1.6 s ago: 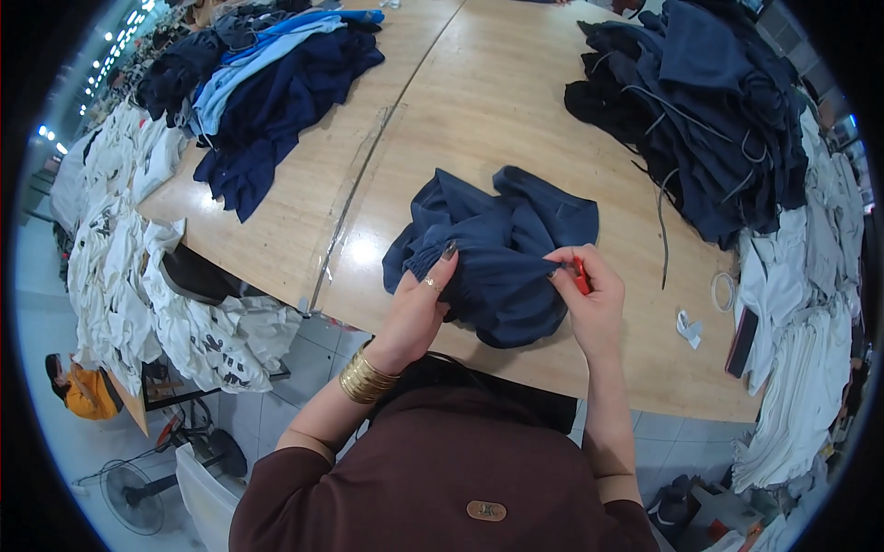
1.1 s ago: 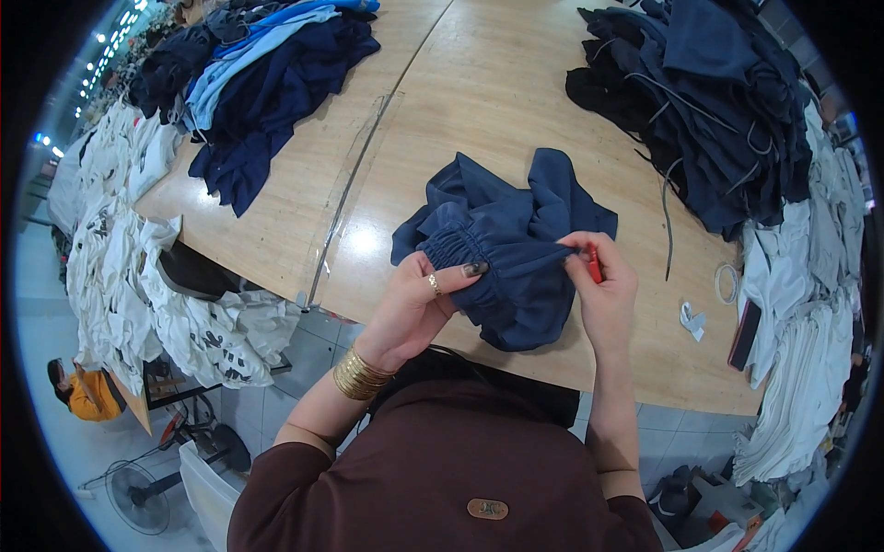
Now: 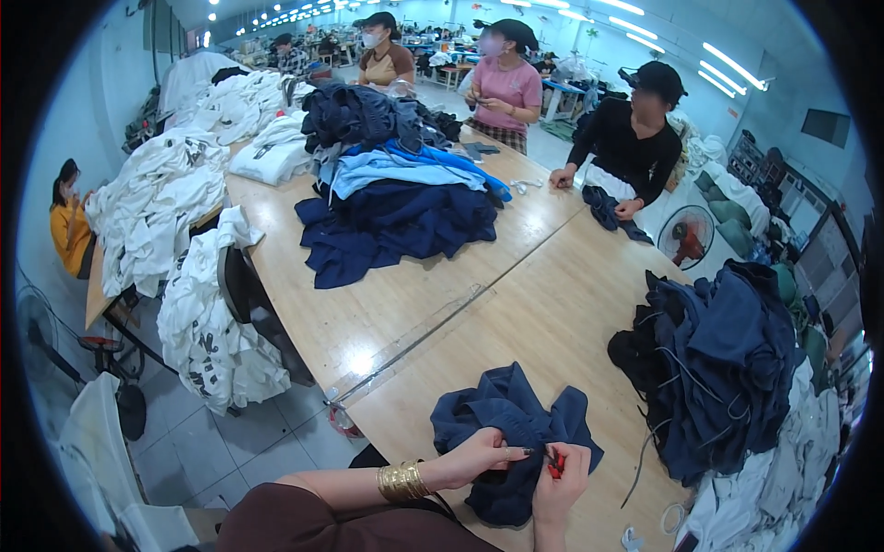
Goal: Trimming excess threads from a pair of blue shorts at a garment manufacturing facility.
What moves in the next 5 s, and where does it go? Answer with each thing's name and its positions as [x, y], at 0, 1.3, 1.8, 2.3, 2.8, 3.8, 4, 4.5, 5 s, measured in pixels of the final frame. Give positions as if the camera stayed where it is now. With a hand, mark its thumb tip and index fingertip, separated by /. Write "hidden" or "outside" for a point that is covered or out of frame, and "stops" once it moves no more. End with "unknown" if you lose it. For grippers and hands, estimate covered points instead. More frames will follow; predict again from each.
dark blue drawstring shorts: [508, 435] [532, 442] [534, 441] [533, 443] [527, 438] [552, 457] [538, 462] [532, 464] [522, 458]
red thread snips: [555, 464] [560, 480] [563, 478] [560, 480] [597, 473] [559, 457] [568, 462] [579, 464] [591, 462]
left hand: [527, 448]/[514, 451] [520, 457]/[520, 452] [521, 455]/[505, 446] [520, 458]/[511, 452] [514, 443]/[516, 447] [506, 441]/[540, 430] [491, 425]/[518, 421] [472, 408]/[475, 398] [453, 408]/[460, 397]
right hand: [550, 458]/[554, 449] [549, 480]/[563, 473] [551, 477]/[563, 472] [549, 478]/[563, 475] [576, 464]/[582, 461] [551, 462]/[557, 462] [566, 467]/[576, 459] [560, 471]/[567, 478] [573, 466]/[579, 467]

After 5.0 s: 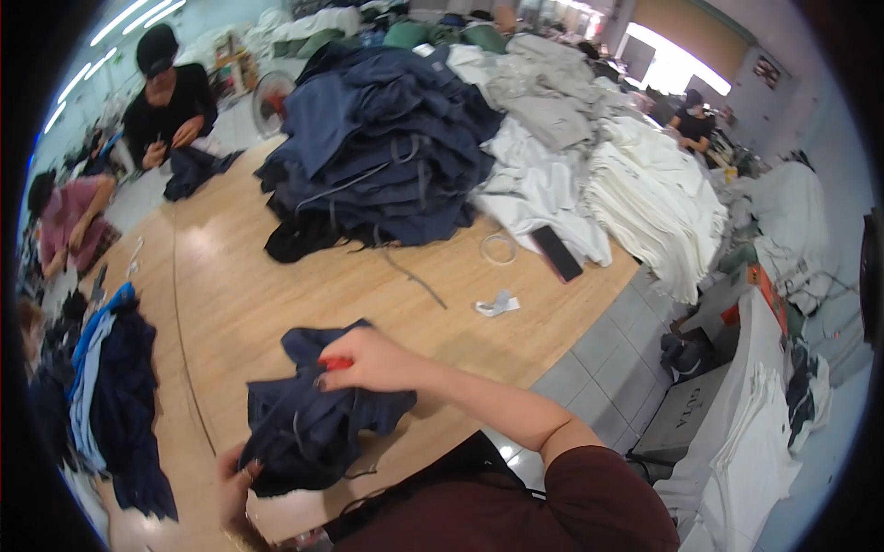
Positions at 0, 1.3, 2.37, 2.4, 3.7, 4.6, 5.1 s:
dark blue drawstring shorts: [315, 421] [300, 422] [302, 411] [299, 411] [282, 425] [329, 455] [334, 454]
red thread snips: [333, 363] [347, 314] [399, 348] [398, 347] [323, 408] [340, 393] [347, 405]
left hand: [257, 461]/[253, 447] [234, 419]/[251, 418] [284, 442]/[306, 424] [282, 442]/[304, 423] [313, 460]/[321, 458] [325, 450]/[320, 434] [335, 448]/[330, 437]
right hand: [323, 388]/[337, 374] [325, 332]/[331, 336] [370, 356]/[377, 372] [372, 355]/[378, 371] [313, 427]/[288, 415] [326, 416]/[325, 408] [335, 417]/[333, 408]

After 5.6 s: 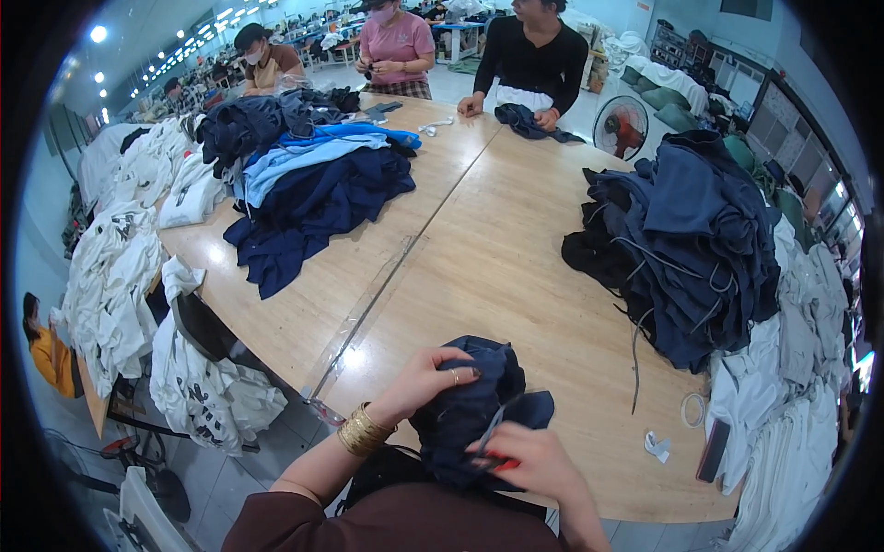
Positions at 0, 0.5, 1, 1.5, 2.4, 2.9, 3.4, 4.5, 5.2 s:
red thread snips: [500, 462] [541, 425] [535, 413] [534, 412] [525, 418] [534, 420] [530, 412] [543, 398] [553, 416]
left hand: [473, 374]/[478, 371] [470, 374]/[478, 369] [469, 388]/[488, 389] [466, 388]/[485, 389] [470, 395]/[493, 393] [479, 394]/[497, 392] [481, 385]/[491, 376] [469, 382]/[478, 374] [468, 379]/[487, 372]
right hand: [485, 465]/[482, 453] [517, 428]/[525, 399] [517, 413]/[529, 392] [517, 412]/[527, 393] [511, 412]/[521, 388] [512, 414]/[531, 399] [510, 401]/[528, 392] [514, 400]/[514, 396] [529, 408]/[526, 409]

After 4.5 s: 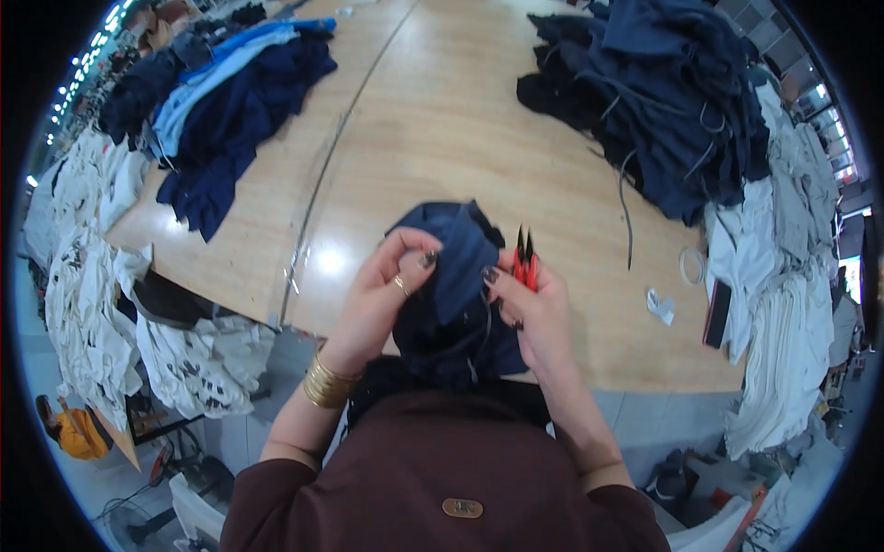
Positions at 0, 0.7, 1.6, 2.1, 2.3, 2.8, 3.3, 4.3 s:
dark blue drawstring shorts: [453, 293] [456, 296] [474, 295] [497, 277] [492, 273] [487, 265] [447, 255] [530, 226]
red thread snips: [525, 265] [542, 287] [552, 226] [654, 266] [648, 264] [636, 257] [579, 240] [739, 316]
left hand: [430, 261]/[438, 249] [426, 258]/[449, 244] [462, 318]/[480, 283] [431, 263]/[436, 263] [426, 247]/[432, 247] [421, 238]/[428, 238] [441, 165]/[450, 150] [293, 176]/[298, 120]
right hand: [490, 273]/[490, 267] [510, 281]/[507, 282] [517, 231]/[528, 218] [617, 245]/[630, 241] [610, 241]/[629, 247] [600, 241]/[619, 243] [562, 292]/[521, 224] [734, 280]/[761, 289]

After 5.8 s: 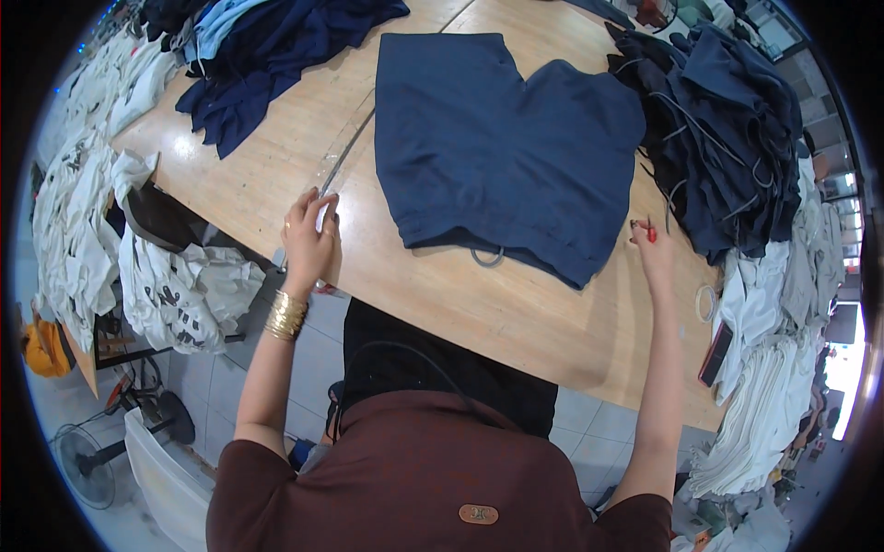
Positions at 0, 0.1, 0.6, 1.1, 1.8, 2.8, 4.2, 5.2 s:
dark blue drawstring shorts: [504, 159] [495, 156] [461, 211] [796, 60] [720, 86] [720, 86] [734, 112] [734, 113]
red thread snips: [651, 232] [625, 226] [620, 98] hidden [758, 170] [574, 325] [570, 338] [573, 343]
left hand: [329, 218]/[330, 198] [326, 229]/[326, 206] [327, 231]/[326, 208] [311, 239]/[311, 213] [313, 238]/[314, 211] [308, 87]/[291, 59] [739, 91]/[740, 87] [737, 132]/[739, 133]
right hand: [638, 224]/[639, 219] [606, 221]/[606, 232] [585, 77]/[597, 87] unknown

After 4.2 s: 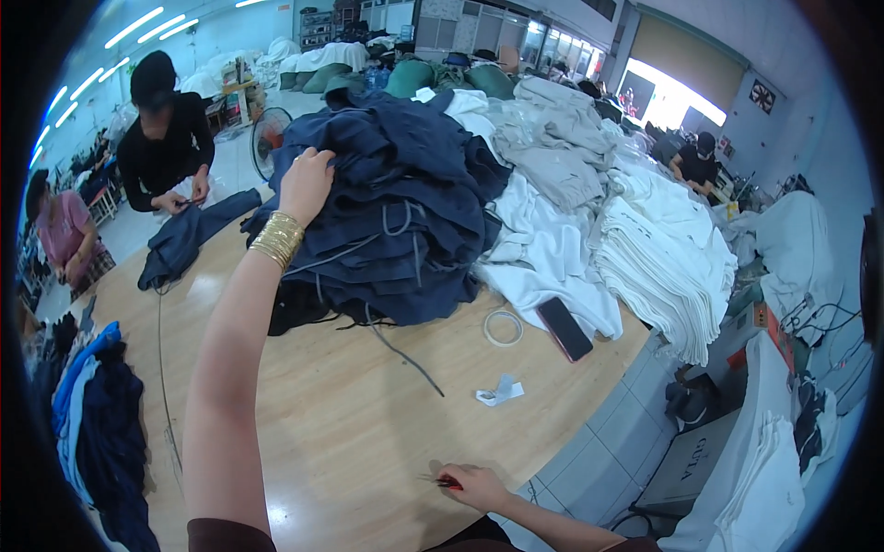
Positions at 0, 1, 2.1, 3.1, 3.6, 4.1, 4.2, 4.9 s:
dark blue drawstring shorts: [380, 152] [372, 159] [367, 149] [353, 159] stops
red thread snips: [446, 482] [453, 482] [421, 347] [412, 230] [379, 197] [371, 196] [371, 197] [429, 431]
left hand: [330, 165]/[330, 157] [358, 204]/[362, 200] [295, 159]/[298, 160] [338, 209]/[340, 202] [337, 195]/[345, 199] [336, 196]/[345, 203] [336, 195]/[346, 203] [222, 421]/[226, 419]
right hand: [444, 488]/[445, 475] [452, 487]/[444, 474] [415, 352]/[402, 340] [396, 241]/[404, 229] [366, 198]/[376, 194] [359, 198]/[369, 194] [360, 198]/[371, 195] [427, 435]/[422, 426]

